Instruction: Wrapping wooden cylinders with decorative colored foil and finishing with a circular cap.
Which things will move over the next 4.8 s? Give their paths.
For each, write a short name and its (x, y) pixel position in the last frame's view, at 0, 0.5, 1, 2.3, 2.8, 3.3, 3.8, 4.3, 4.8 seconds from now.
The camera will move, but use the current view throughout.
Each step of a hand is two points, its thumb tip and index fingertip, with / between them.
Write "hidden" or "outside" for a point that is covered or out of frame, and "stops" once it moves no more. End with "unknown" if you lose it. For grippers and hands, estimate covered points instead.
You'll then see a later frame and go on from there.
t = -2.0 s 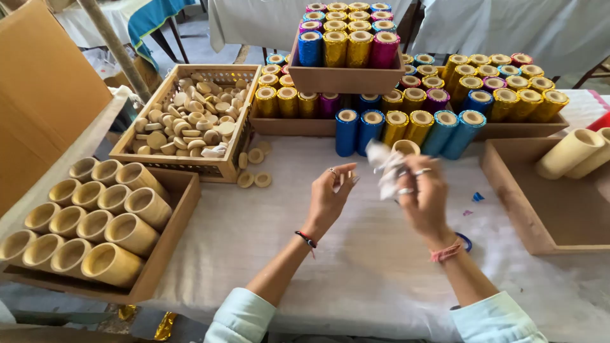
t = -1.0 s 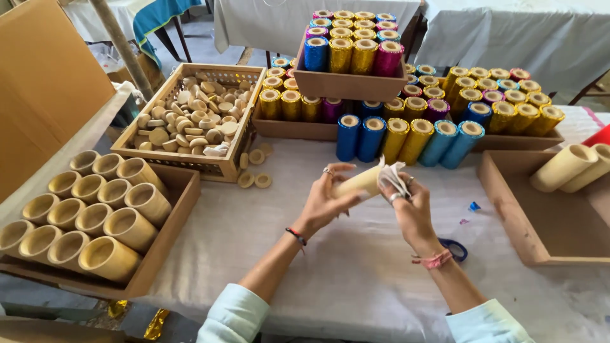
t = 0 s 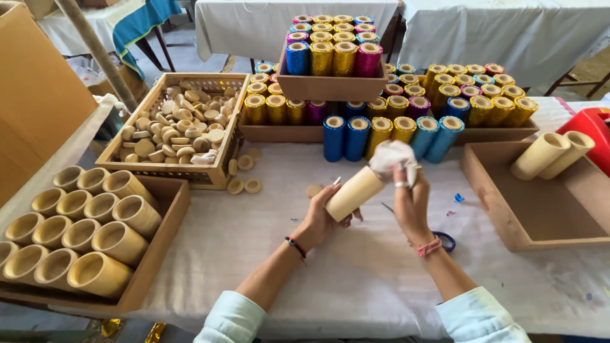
bare wooden cylinder: (355, 193) (365, 201) (354, 212) (353, 189) (349, 184) (347, 185) (353, 191) (349, 184) (353, 189)
white wiping cloth: (393, 160) (371, 167) (348, 193) (387, 179) (351, 202) (348, 198) (396, 174) (342, 197) (357, 185)
left hand: (336, 183)/(356, 197) (356, 198)/(364, 187) (345, 195)/(352, 183) (368, 217)/(335, 158) (371, 223)/(338, 162) (362, 216)/(331, 163) (371, 218)/(330, 160) (372, 221)/(343, 166) (367, 215)/(323, 158)
right hand: (398, 166)/(388, 163) (372, 183)/(371, 155) (358, 191)/(354, 167) (403, 170)/(398, 160) (362, 189)/(348, 186) (355, 199)/(359, 172) (414, 167)/(418, 168) (360, 202)/(362, 196) (384, 188)/(378, 181)

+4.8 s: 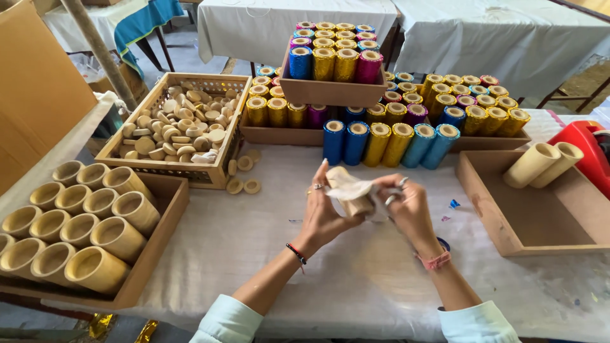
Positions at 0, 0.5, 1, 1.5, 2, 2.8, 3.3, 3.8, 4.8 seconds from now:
bare wooden cylinder: (350, 192) (344, 193) (369, 221) (371, 222) (373, 228) (352, 195) (351, 194) (354, 198) (355, 204)
white wiping cloth: (355, 189) (338, 195) (382, 186) (374, 179) (382, 186) (342, 223) (343, 217) (346, 226) (372, 201)
left hand: (363, 219)/(321, 162) (367, 227)/(326, 164) (374, 245)/(357, 186) (374, 245)/(360, 179) (377, 258)/(367, 196) (360, 230)/(363, 192) (354, 225)/(352, 188) (354, 225)/(361, 193) (368, 234)/(342, 174)
right hand: (381, 193)/(375, 185) (353, 217)/(352, 214) (377, 194)/(366, 187) (383, 188)/(361, 185) (381, 197)/(367, 188) (357, 221)/(359, 188) (346, 217)/(357, 190) (354, 222)/(363, 186) (373, 210)/(364, 192)

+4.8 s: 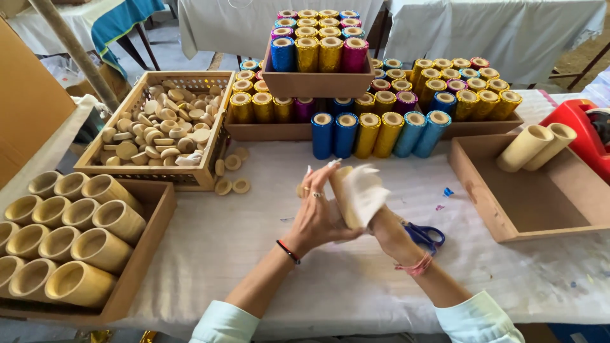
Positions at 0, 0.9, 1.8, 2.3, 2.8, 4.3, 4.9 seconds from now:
bare wooden cylinder: (347, 198) (363, 225) (349, 195) (345, 208) (353, 218) (349, 201) (350, 198)
white wiping cloth: (364, 193) (363, 190) (337, 220) (363, 200) (376, 204) (379, 203) (394, 162)
left hand: (361, 227)/(331, 168) (370, 247)/(360, 193) (362, 240)/(346, 182) (362, 236)/(339, 172) (369, 249)/(340, 180) (367, 226)/(354, 189) (352, 214)/(342, 180)
right hand: (366, 202)/(356, 185) (381, 187)/(360, 187) (345, 207)/(345, 188) (359, 200)/(357, 179) (361, 193)/(358, 175) (368, 191)/(354, 190) (388, 177)/(403, 166)

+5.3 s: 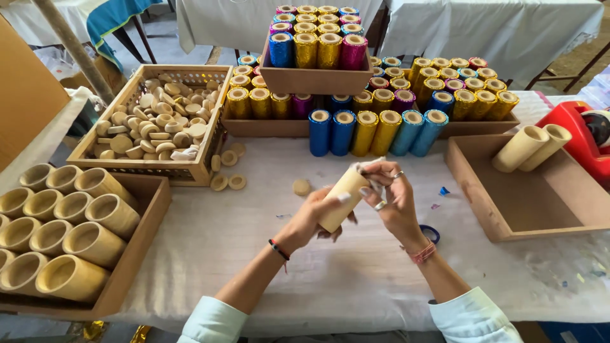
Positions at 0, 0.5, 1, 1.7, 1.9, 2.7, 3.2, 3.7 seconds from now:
bare wooden cylinder: (343, 198) (343, 184) (322, 176) (297, 162) (278, 158) stops
white wiping cloth: (375, 179) (371, 184) (350, 175) (371, 169) (380, 167) (359, 199) (366, 195) (369, 168)
round wooden cap: (302, 187) (302, 187) (302, 187) (302, 187) (302, 187) (349, 187) (352, 181) (355, 193)
left hand: (346, 205)/(347, 189) (334, 197)/(348, 164) (328, 176)/(325, 171) (318, 169)/(292, 146) (295, 164)/(263, 140) (350, 199)/(354, 176) (351, 189)/(350, 171) (344, 184)/(355, 189)
right hand: (361, 191)/(367, 170) (369, 184)/(366, 166) (369, 187)/(359, 170) (387, 173)/(378, 165) (398, 167)/(387, 160) (368, 196)/(356, 189) (365, 198)/(357, 190) (377, 185)/(373, 168)

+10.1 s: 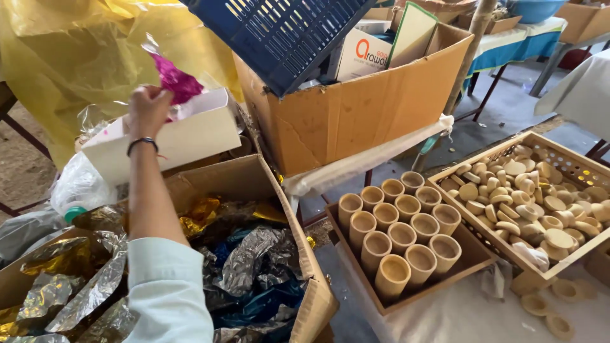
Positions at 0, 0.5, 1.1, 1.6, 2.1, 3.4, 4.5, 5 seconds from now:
pink and silver foil sheet: (175, 80) (252, 6) outside outside outside outside outside outside
left hand: (171, 93)/(165, 95) outside outside outside outside outside outside outside

